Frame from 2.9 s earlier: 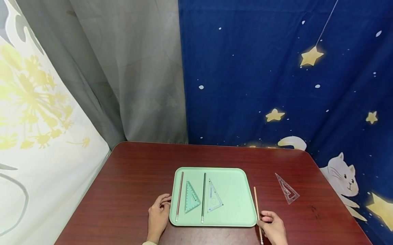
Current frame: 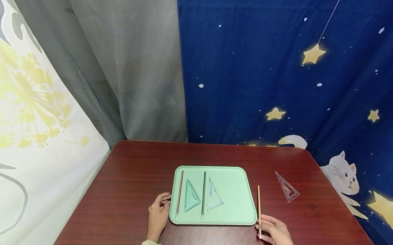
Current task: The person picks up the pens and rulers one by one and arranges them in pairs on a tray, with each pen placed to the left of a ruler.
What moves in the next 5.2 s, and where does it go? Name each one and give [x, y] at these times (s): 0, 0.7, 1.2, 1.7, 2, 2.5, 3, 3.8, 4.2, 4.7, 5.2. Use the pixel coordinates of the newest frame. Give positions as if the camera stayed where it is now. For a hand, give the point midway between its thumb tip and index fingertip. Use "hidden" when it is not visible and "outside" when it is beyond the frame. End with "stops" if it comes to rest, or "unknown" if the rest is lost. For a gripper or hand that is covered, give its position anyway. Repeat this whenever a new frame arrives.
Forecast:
light wooden pencil: [259, 212] [260, 208] [255, 205] [249, 203] [245, 201] [238, 198] [233, 196] [227, 196] stops
right hand: [254, 223] [256, 219] [251, 216] [246, 213] [242, 212] [235, 208] [230, 206] [225, 206] stops

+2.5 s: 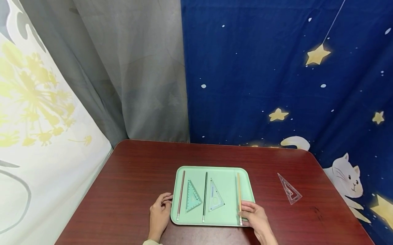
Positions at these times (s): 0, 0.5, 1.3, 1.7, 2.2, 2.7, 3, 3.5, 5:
light wooden pencil: [239, 199] [235, 197] [229, 197] stops
right hand: [237, 210] [231, 207] [226, 207] [226, 208] [226, 208] [228, 209] [228, 209] [228, 209] [236, 206]

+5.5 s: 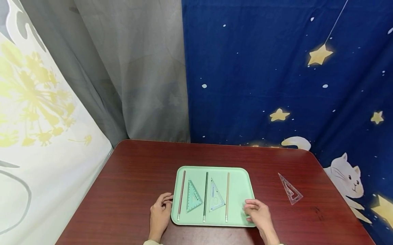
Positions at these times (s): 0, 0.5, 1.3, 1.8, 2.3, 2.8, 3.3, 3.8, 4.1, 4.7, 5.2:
clear colorless triangle ruler: [291, 191] [291, 191] [291, 191] [291, 191] [291, 191] [291, 191] [291, 191] [290, 188] [288, 188] [289, 187] [283, 189]
right hand: [242, 207] [249, 206] [261, 207] [267, 208] [271, 205] [276, 203] [281, 201] [284, 197] [284, 194] [286, 195] [282, 195]

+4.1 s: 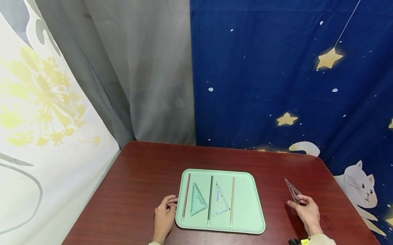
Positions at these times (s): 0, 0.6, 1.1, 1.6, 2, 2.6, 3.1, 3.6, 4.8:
clear colorless triangle ruler: [295, 195] [296, 194] [290, 196] [288, 197] [288, 197] [291, 201] [291, 204] [287, 207] [273, 206]
right hand: [291, 200] [293, 202] [289, 202] [291, 202] [290, 203] [289, 205] [289, 208] [285, 208] [270, 205]

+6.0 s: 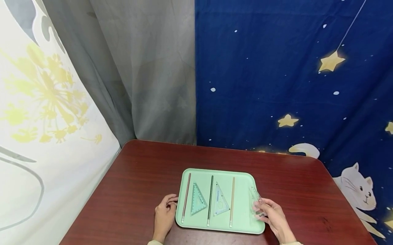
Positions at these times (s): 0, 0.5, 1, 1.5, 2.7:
clear colorless triangle ruler: [255, 205] [250, 205] [246, 205] stops
right hand: [253, 202] [247, 201] [243, 201] [242, 201] [249, 202]

